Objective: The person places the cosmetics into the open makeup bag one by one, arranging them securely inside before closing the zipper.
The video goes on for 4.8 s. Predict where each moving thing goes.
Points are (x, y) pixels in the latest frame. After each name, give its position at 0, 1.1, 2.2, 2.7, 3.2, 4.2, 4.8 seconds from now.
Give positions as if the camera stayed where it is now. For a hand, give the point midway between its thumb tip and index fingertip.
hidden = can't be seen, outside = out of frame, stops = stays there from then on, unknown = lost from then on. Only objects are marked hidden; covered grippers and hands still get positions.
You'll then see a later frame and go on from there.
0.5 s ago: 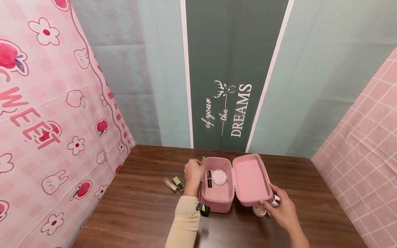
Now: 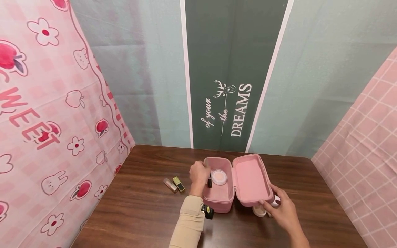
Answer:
left hand: (211, 168) (210, 166) (202, 175) (189, 177) (176, 179) (170, 185) (172, 185)

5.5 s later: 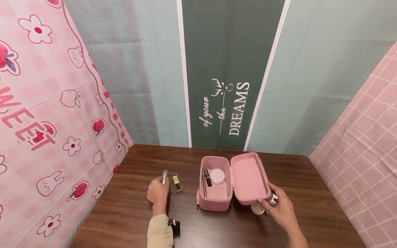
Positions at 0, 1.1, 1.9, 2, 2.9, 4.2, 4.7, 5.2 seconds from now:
rose-gold tube with clear cap: (164, 178) (172, 168) (187, 162) (189, 161) (202, 159) (215, 185) stops
left hand: (168, 180) (176, 171) (191, 166) (193, 165) (206, 162) (210, 167) (211, 168) (209, 172)

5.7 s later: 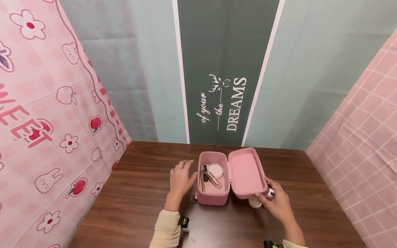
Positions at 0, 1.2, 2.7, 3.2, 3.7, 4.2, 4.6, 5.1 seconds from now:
gold and black square lipstick: hidden (176, 178) (174, 176) (177, 174) (178, 170) (181, 166) (185, 163) (194, 160)
left hand: (198, 168) (183, 175) (177, 178) (181, 176) (183, 171) (186, 167) (190, 166) (198, 162)

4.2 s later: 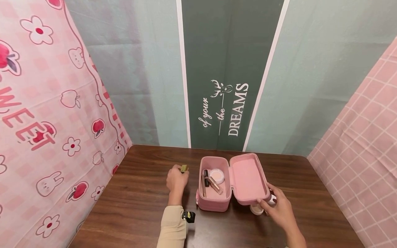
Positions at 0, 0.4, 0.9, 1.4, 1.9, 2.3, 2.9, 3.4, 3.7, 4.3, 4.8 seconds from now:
pink makeup bag: (230, 183) (230, 183) (230, 183) (230, 183) (230, 183) (230, 183) (230, 183) (230, 183) (229, 181) (224, 178) (223, 178)
gold and black square lipstick: (184, 169) (188, 167) (198, 164) (204, 162) (205, 160) (207, 176) stops
left hand: (187, 171) (192, 171) (200, 167) (205, 164) (206, 161) (206, 162) (206, 167) (205, 173) (204, 175) (202, 186) (202, 189)
right hand: (269, 194) (269, 194) (269, 194) (269, 194) (268, 193) (268, 193) (276, 198) (271, 201) (271, 194) (266, 172) (264, 170)

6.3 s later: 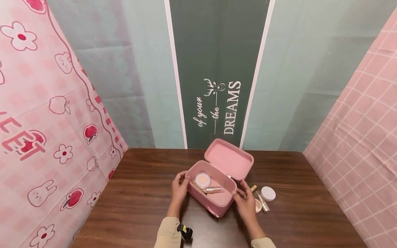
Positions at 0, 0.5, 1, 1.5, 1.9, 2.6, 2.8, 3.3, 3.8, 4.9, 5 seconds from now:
pink makeup bag: (220, 178) (216, 177) (215, 177) (215, 177) (214, 177) (209, 179) (208, 181) (208, 181) (208, 181) (204, 184) (203, 183)
left hand: (191, 177) (192, 188) (194, 192) (191, 176) (194, 177) (195, 193) (198, 198) (198, 199) (178, 167) (173, 182) (173, 188)
right hand: (243, 188) (244, 178) (243, 175) (247, 192) (244, 196) (245, 182) (244, 178) (243, 176) (241, 192) (237, 184) (237, 182)

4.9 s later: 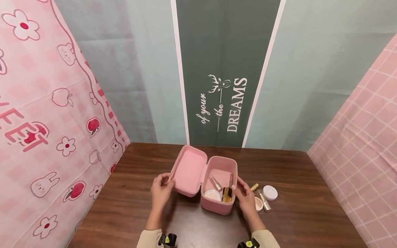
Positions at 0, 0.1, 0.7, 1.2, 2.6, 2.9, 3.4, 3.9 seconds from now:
left hand: (175, 179) (175, 185) (177, 189) stops
right hand: (239, 184) (240, 181) (239, 179) (249, 190) (282, 192) (282, 194) (278, 197) (282, 194)

